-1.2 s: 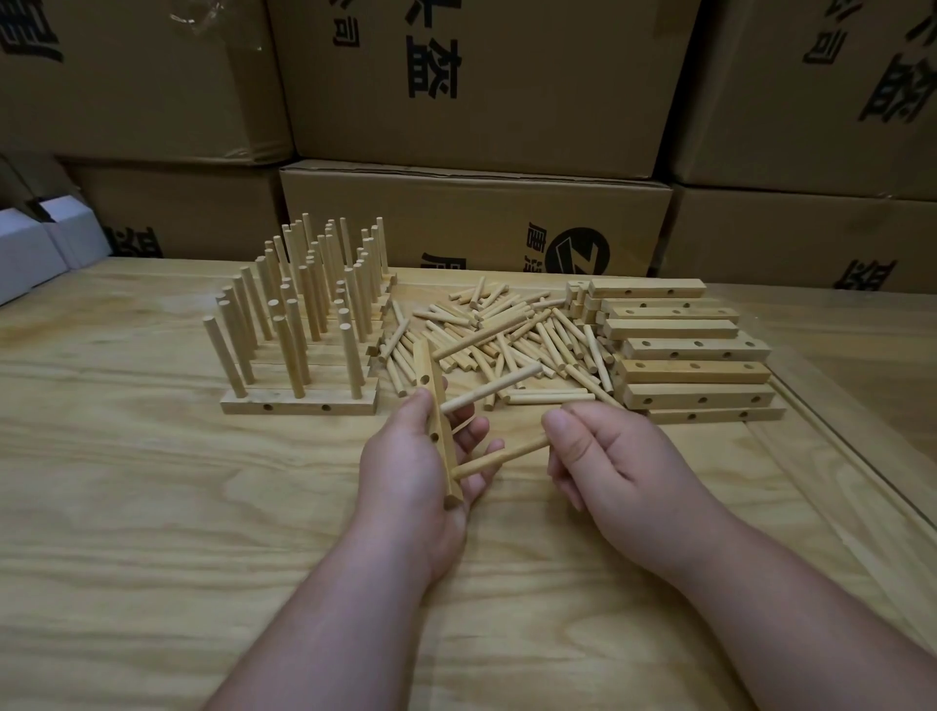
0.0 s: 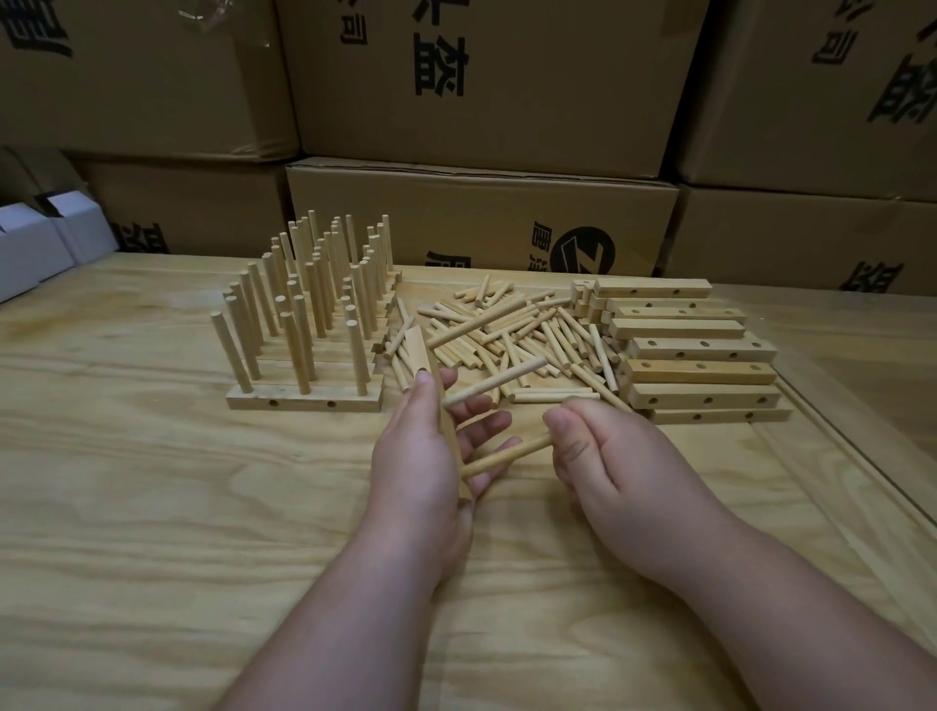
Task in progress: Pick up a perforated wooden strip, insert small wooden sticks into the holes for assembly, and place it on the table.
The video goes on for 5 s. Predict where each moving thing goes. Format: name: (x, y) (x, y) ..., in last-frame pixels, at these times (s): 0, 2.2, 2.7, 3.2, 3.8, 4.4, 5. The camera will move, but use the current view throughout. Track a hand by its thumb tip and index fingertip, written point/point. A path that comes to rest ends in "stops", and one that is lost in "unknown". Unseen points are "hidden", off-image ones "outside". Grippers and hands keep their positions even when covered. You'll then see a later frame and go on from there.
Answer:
perforated wooden strip: (438, 410) hidden hidden (293, 416) stops
small wooden stick: (508, 454) hidden hidden (343, 369) stops

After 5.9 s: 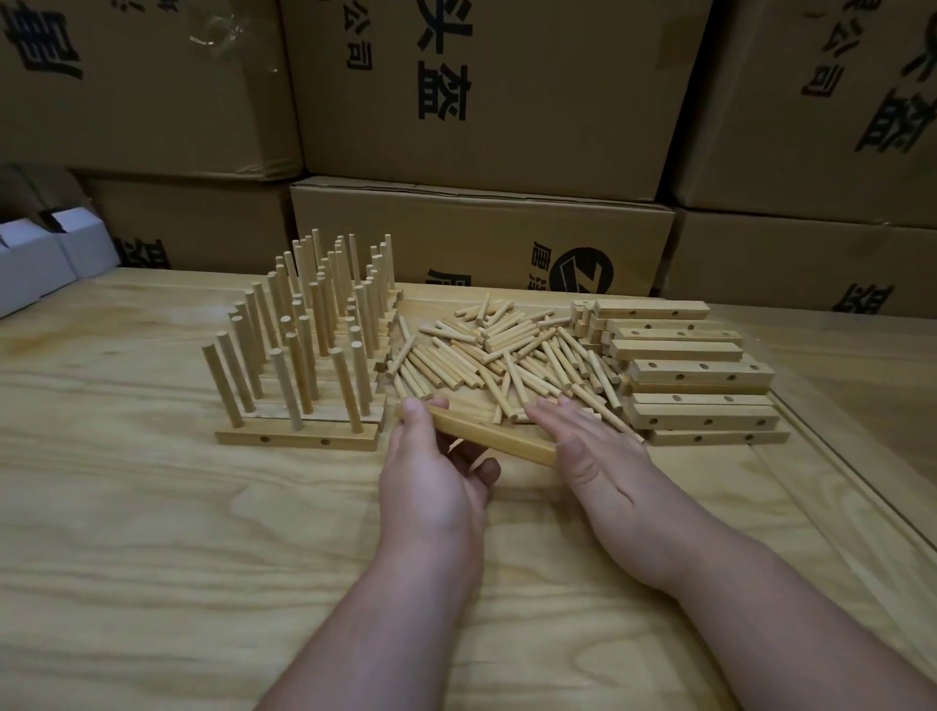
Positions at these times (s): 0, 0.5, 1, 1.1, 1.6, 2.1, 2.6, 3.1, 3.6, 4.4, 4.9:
darker perforated wooden strip: (480, 434) (483, 450) (479, 454) (479, 453) (465, 471) (467, 477) (468, 481) (508, 503) (494, 494) (504, 508) (507, 507)
small wooden stick: hidden hidden hidden hidden hidden (564, 453) (564, 446) (578, 442) (611, 387) (567, 401) (564, 407)
small wooden stick: hidden hidden (546, 434) (547, 434) (552, 435) (545, 452) (532, 449) (542, 434) (510, 468) (521, 490) (521, 488)
small wooden stick: hidden hidden (542, 442) (542, 441) (549, 444) (542, 458) (529, 455) (526, 472) (522, 491) (527, 501) (526, 499)
left hand: (406, 398)/(446, 396) (396, 399)/(439, 397) (401, 400)/(444, 398) (402, 399)/(446, 397) (399, 395)/(449, 394) (417, 387)/(465, 385) (422, 386)/(472, 394) (496, 396)/(546, 416) (474, 391)/(523, 404) (501, 396)/(532, 418) (497, 395)/(535, 410)
right hand: (570, 437)/(524, 401) (563, 440)/(532, 388) (549, 432)/(549, 407) (549, 433)/(551, 407) (547, 438)/(557, 410) (551, 454)/(563, 445) (544, 452)/(548, 444) (531, 437)/(518, 416) (614, 391)/(590, 419) (583, 395)/(559, 388) (574, 403)/(553, 394)

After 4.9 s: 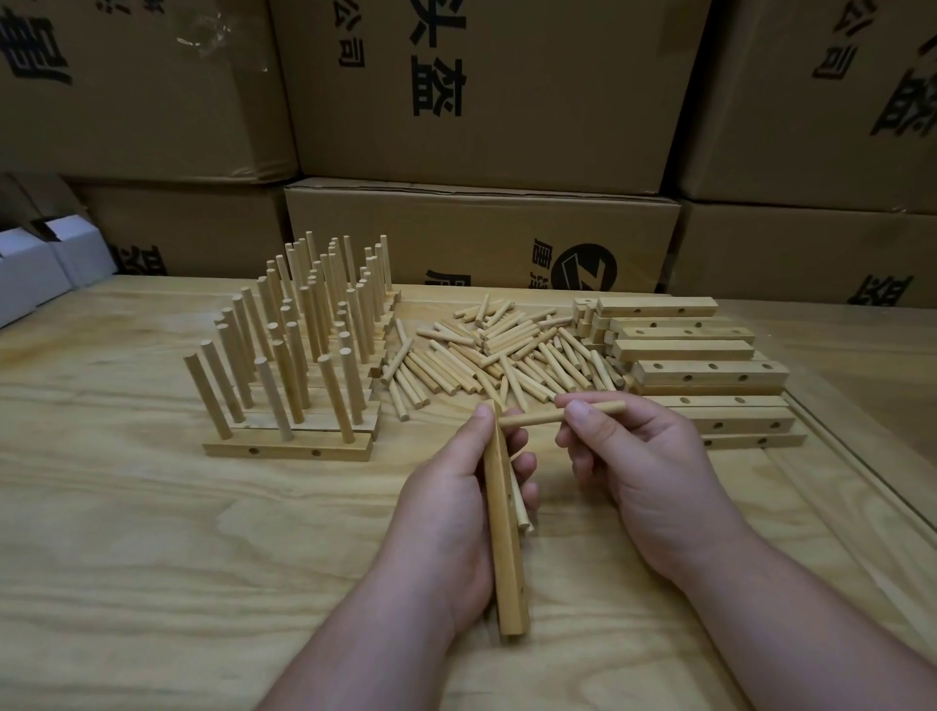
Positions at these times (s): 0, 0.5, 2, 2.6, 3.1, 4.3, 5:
darker perforated wooden strip: (505, 519) (515, 525) (501, 506) (491, 501) (491, 503) (483, 500) (464, 487)
small wooden stick: (562, 415) (571, 414) (532, 390) (523, 389) (526, 391) (444, 378) (437, 379)
small wooden stick: (518, 501) (527, 504) (548, 452) (555, 454) (558, 459) (472, 447) (487, 421)
small wooden stick: (524, 513) (531, 517) (519, 499) (509, 504) (510, 506) (506, 454) (543, 472)
left hand: (492, 402)/(533, 418) (512, 411)/(542, 425) (475, 396)/(530, 407) (466, 394)/(503, 399) (470, 391)/(505, 396) (432, 405)/(490, 401) (391, 413)/(443, 405)
right hand: (572, 411)/(551, 400) (578, 405)/(565, 424) (541, 445)/(536, 466) (546, 466)/(549, 459) (553, 468)/(560, 466) (517, 463)/(516, 452) (568, 411)/(568, 428)

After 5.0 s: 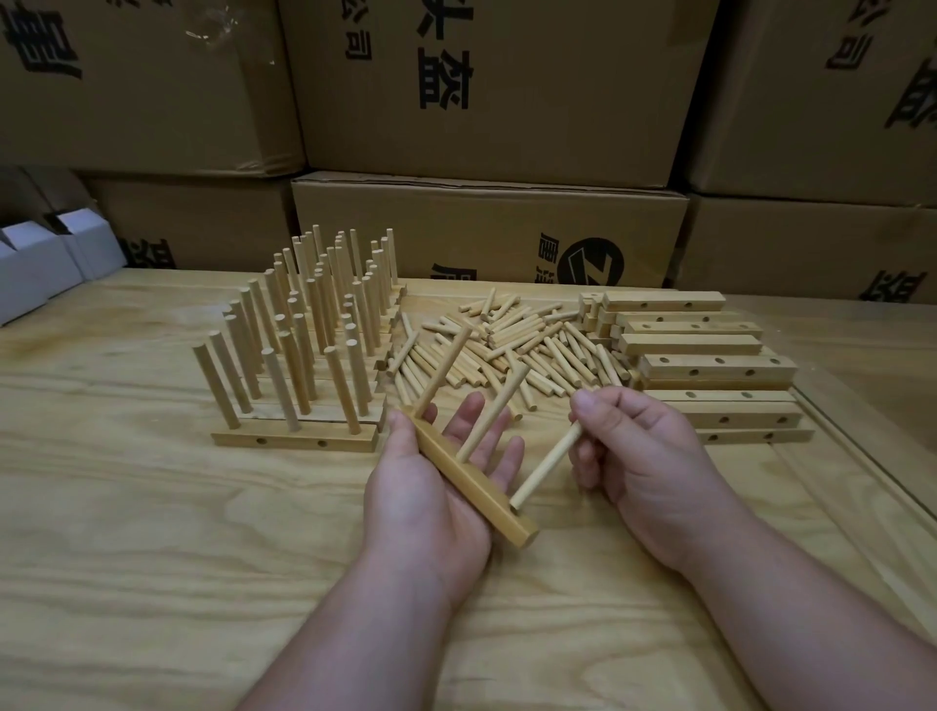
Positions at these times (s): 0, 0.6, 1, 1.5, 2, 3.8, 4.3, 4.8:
darker perforated wooden strip: (468, 478) (467, 477) (466, 478) (468, 483) (497, 508) hidden hidden hidden
small wooden stick: (442, 371) (444, 375) (437, 375) (451, 370) (510, 381) hidden hidden hidden
small wooden stick: (492, 413) (495, 414) (490, 413) (499, 419) (530, 437) hidden hidden hidden
small wooden stick: (548, 463) (554, 475) (553, 479) (541, 485) (552, 513) hidden hidden hidden
left hand: (397, 404)/(448, 397) (394, 404)/(439, 399) (392, 404)/(437, 397) (397, 396)/(442, 393) (474, 409)/(532, 420) unknown
right hand: (573, 402)/(573, 419) (570, 414)/(623, 439) (566, 423)/(627, 441) (562, 452)/(576, 453) (591, 388)/(569, 364) unknown

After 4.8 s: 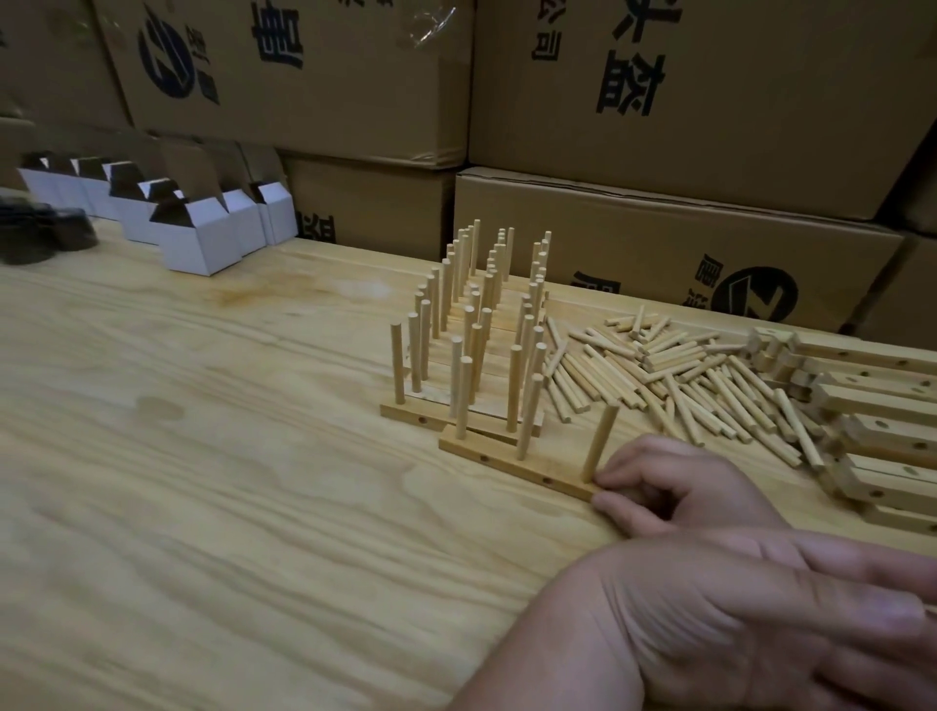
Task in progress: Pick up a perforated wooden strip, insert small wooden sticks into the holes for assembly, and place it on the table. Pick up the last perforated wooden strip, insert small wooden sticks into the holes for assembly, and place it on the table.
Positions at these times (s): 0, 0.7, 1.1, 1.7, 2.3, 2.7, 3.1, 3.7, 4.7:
pale perforated wooden strip: (896, 490) (896, 490) (896, 490) (896, 490) (896, 490) (899, 504) (846, 433) (634, 470) (610, 449)

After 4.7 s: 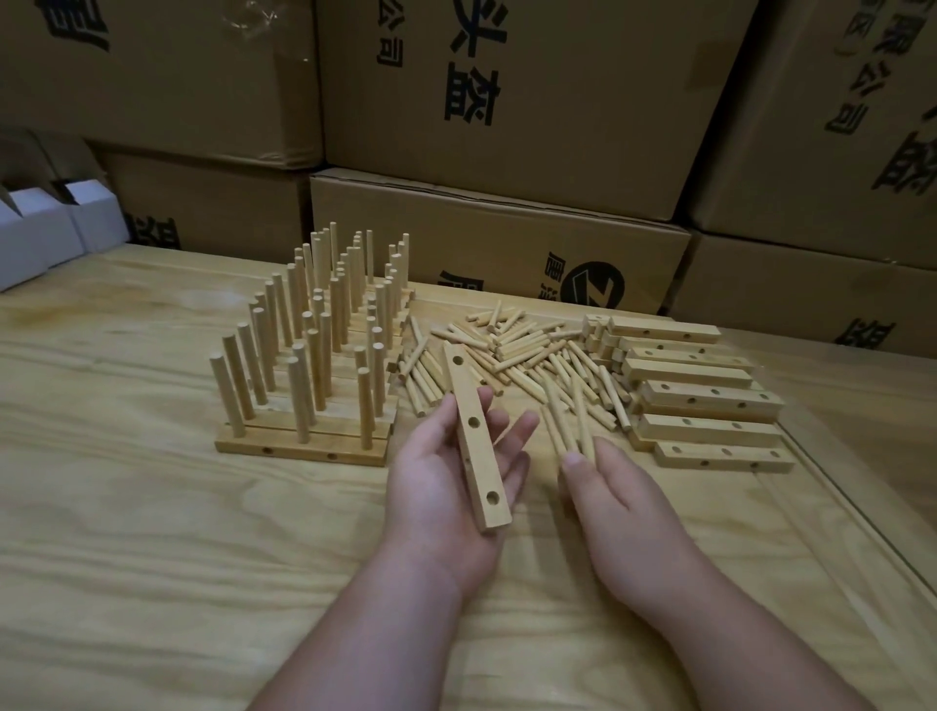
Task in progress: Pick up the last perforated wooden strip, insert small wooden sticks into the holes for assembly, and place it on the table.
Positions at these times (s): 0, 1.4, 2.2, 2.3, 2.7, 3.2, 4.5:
pale perforated wooden strip: (476, 435) (498, 454) (501, 464) (499, 473) (506, 503) (501, 504) (480, 488)
small wooden stick: (583, 421) (585, 387) (600, 383) (600, 386) (596, 408) (590, 412) (526, 368)
small wooden stick: (561, 418) (541, 484) (545, 491) (544, 494) (549, 504) (541, 500) (561, 452)
small wooden stick: (555, 437) hidden hidden hidden hidden hidden (522, 479)
left hand: (463, 395)/(504, 392) (503, 391)/(541, 406) (525, 398)/(554, 402) (519, 397)/(559, 411) (529, 398)/(562, 424) (523, 400)/(554, 425) (479, 384)/(528, 401)
right hand: (565, 449)/(565, 489) (582, 389)/(579, 389) (593, 386)/(590, 392) (590, 390)/(588, 396) (569, 413)/(570, 413) (562, 412)/(573, 424) (584, 420)/(580, 440)

